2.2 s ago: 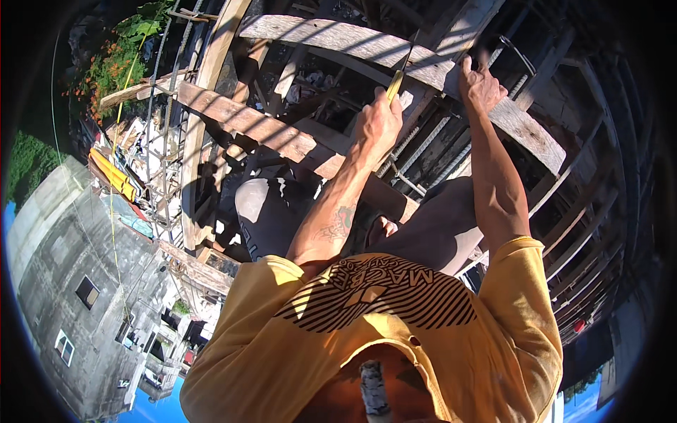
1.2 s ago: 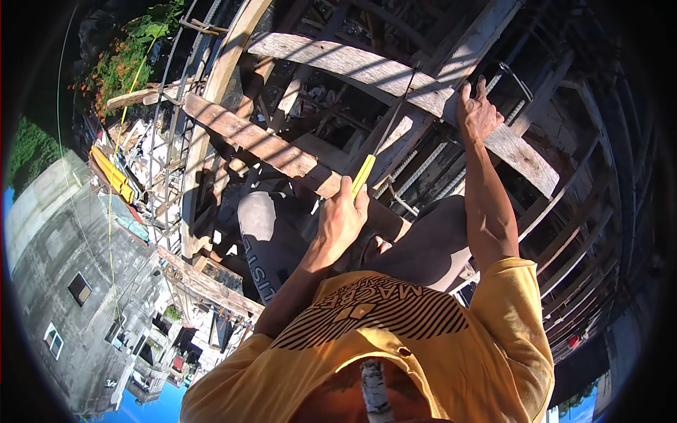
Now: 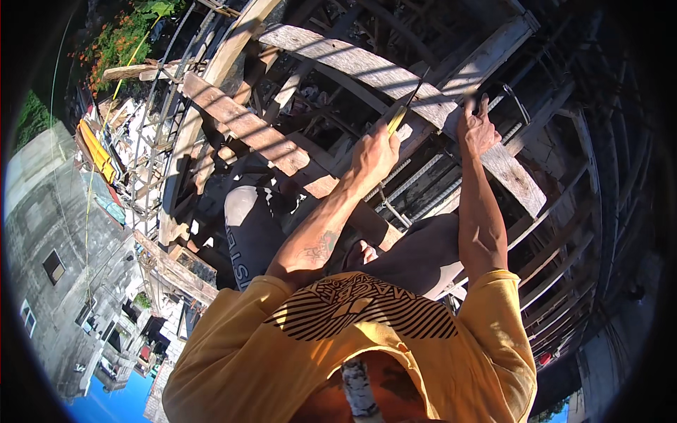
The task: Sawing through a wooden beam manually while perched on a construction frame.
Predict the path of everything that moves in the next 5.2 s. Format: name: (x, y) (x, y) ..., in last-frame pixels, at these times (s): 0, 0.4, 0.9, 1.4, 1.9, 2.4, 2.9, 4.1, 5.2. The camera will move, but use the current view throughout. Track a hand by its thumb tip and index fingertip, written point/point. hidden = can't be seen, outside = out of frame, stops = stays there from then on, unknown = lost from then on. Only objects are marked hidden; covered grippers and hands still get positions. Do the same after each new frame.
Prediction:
hand saw with yellow handle: (401, 114) (376, 170) (371, 174) (364, 168) (357, 186) (359, 198) (326, 266) (367, 181) (466, 149)
weathered wooden beam: (446, 114) (452, 116) (447, 115) (445, 113) (442, 105) (441, 108) (462, 165) (475, 193) (430, 236)
left hand: (395, 136)/(383, 131) (360, 209)/(350, 200) (356, 214)/(344, 207) (343, 214)/(328, 212) (333, 221)/(319, 208) (332, 227)/(323, 205) (286, 279)/(278, 266) (340, 220)/(351, 202) (423, 43)/(470, 80)
right hand: (469, 103)/(485, 98) (477, 108)/(491, 101) (477, 107)/(490, 103) (475, 106)/(493, 103) (460, 107)/(482, 97) (432, 128)/(464, 103) (443, 183)/(483, 163) (444, 226)/(484, 211) (421, 281)/(422, 253)

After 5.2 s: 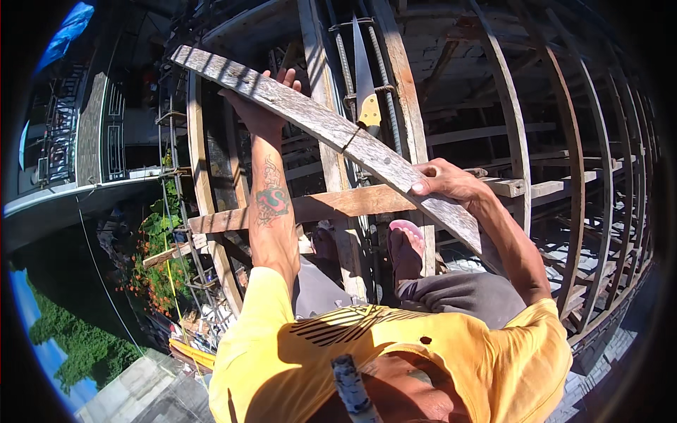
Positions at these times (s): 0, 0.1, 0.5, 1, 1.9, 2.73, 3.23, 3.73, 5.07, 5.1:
weathered wooden beam: (379, 159) (372, 177) (441, 208) (457, 217) (469, 224) (438, 206) (440, 198) (439, 197) (449, 206) (452, 208)
pale wooden beam offcut: hidden hidden hidden hidden (266, 192) (336, 168) (347, 182) (339, 187) (338, 60) (340, 51)
left hand: (221, 92)/(273, 69) (207, 119)/(252, 93) (293, 115)/(325, 101) (317, 59)/(352, 61) (220, 186)/(243, 164) (345, 177)/(345, 177) (357, 187)/(357, 190) (348, 188)/(347, 190) (345, 36)/(342, 44) (341, 24)/(340, 35)
right hand: (412, 193)/(402, 180) (407, 204)/(402, 200) (486, 236)/(482, 237) (493, 281)/(479, 263) (484, 278)/(479, 224) (443, 238)/(443, 211) (445, 225)/(441, 205) (443, 226)/(439, 205) (454, 232)/(450, 212) (455, 233)/(451, 214)

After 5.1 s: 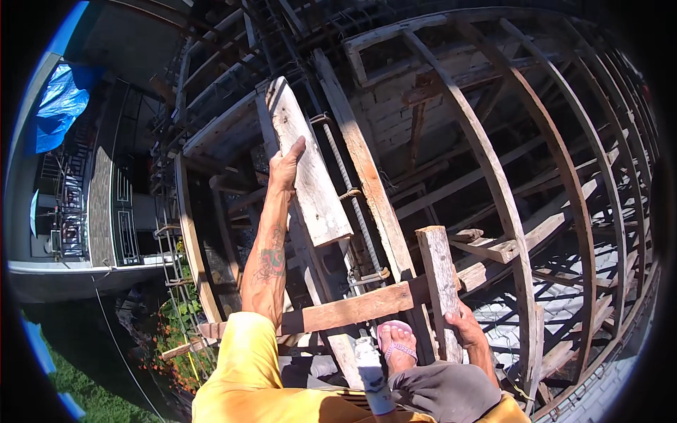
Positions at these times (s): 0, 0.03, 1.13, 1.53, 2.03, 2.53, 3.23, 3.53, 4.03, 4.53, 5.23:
hand saw with yellow handle: (330, 196) (330, 196) (330, 196) (330, 196) (346, 214) (322, 221) (260, 317) (260, 288) (256, 271) (241, 287) (259, 251)
weathered wooden beam: (442, 291) (446, 291) (404, 311) (399, 297) (406, 213) (391, 231) (338, 177) (330, 172) (325, 178) (323, 175) (327, 171)
left hand: (307, 138)/(310, 143) (301, 126)/(306, 134) (315, 232)/(296, 212) (335, 280)/(313, 263) (370, 263)/(351, 247) (342, 261)/(318, 240) (293, 345)/(289, 341) (292, 314)/(285, 313) (290, 297)/(288, 299) (278, 313)/(283, 314) (291, 268)/(295, 271)
right hand: (448, 319)/(447, 293) (449, 320)/(449, 295) (421, 345)/(417, 306) (420, 328)/(409, 294) (421, 256)/(417, 205) (410, 286)/(411, 201) (350, 199)/(315, 169) (345, 188)/(308, 164) (307, 209)/(289, 178) (308, 209)/(291, 181) (312, 205)/(297, 175)

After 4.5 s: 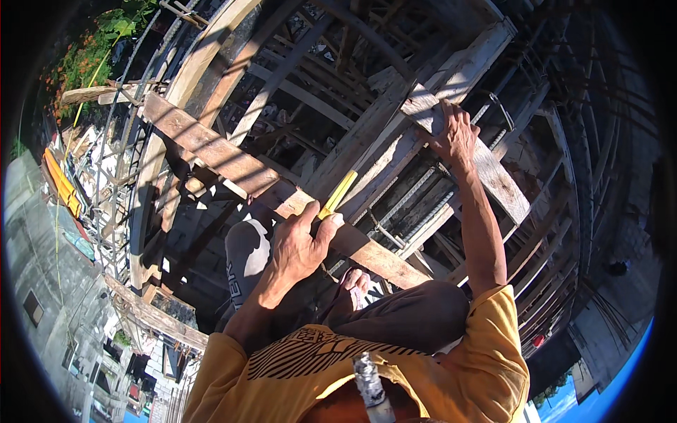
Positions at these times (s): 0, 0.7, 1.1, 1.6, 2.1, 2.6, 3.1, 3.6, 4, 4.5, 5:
hand saw with yellow handle: (354, 172) (389, 138) (396, 106) (386, 120) (382, 110) (384, 110) (537, 106) (548, 78) (556, 62) (575, 92) (575, 92)
weathered wooden beam: (473, 151) (480, 156) (469, 149) (473, 150) (467, 153) (467, 155) (456, 154) (452, 162) (447, 169) (455, 166) (460, 147)
cigarette: (371, 387) (371, 387) (371, 387) (371, 387) (371, 387) (371, 387) (371, 387) (371, 387) (371, 387) (371, 387) (429, 357)
left hand: (335, 218)/(323, 210) (380, 176)/(369, 174) (392, 138)/(386, 132) (388, 157)/(375, 150) (369, 150)/(361, 138) (337, 152)/(322, 149) (492, 125)/(505, 108) (521, 99)/(527, 85) (536, 82)/(542, 64) (552, 185)/(563, 167) outside/(567, 363)
right hand: (424, 134)/(446, 102) (431, 137)/(455, 108) (421, 133)/(445, 102) (424, 134)/(447, 103) (407, 134)/(432, 100) (413, 134)/(437, 100) (407, 119)/(423, 103) (394, 131)/(412, 111) (398, 128)/(416, 117) (411, 124)/(427, 101) (408, 124)/(432, 90)

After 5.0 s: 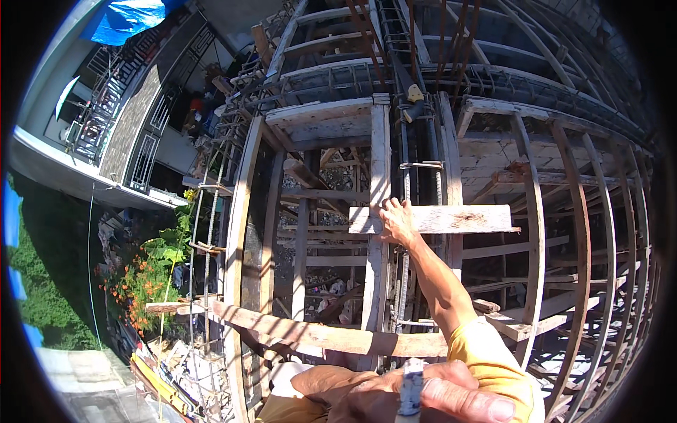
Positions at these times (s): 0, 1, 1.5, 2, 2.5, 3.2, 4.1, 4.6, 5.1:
left hand: (335, 406)/(321, 317) (280, 355)/(276, 350) (327, 347)/(311, 335) (321, 259)/(305, 250) (310, 364)/(298, 357) (331, 349)/(323, 343) (332, 364)/(331, 367) (282, 373)/(275, 364) (279, 367)/(258, 360)
right hand: (382, 239)/(375, 204) (564, 156)/(584, 107) unknown

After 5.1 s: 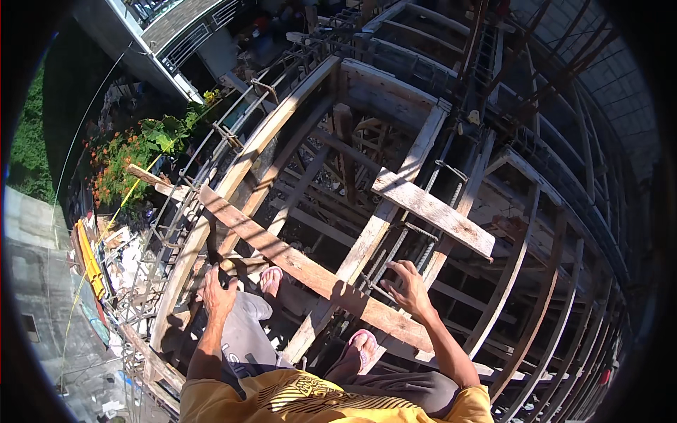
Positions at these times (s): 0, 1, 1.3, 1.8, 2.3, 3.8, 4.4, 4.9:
weathered wooden beam: (434, 211) (434, 213) (434, 217) (399, 225) (413, 186) (434, 197) stops
left hand: (234, 281)/(215, 265) (199, 291)/(199, 286) (202, 290)/(196, 287) (198, 292)/(196, 284) (198, 293)/(195, 288) (200, 285)/(195, 278) (205, 289)/(201, 283) (207, 290)/(199, 274)
right hand: (383, 285)/(389, 265) (423, 234)/(440, 197) (419, 234)/(436, 201) (382, 242)/(404, 207) (399, 202)/(419, 173) (375, 251)/(384, 225) (343, 300)/(348, 276) (344, 301)/(352, 278)

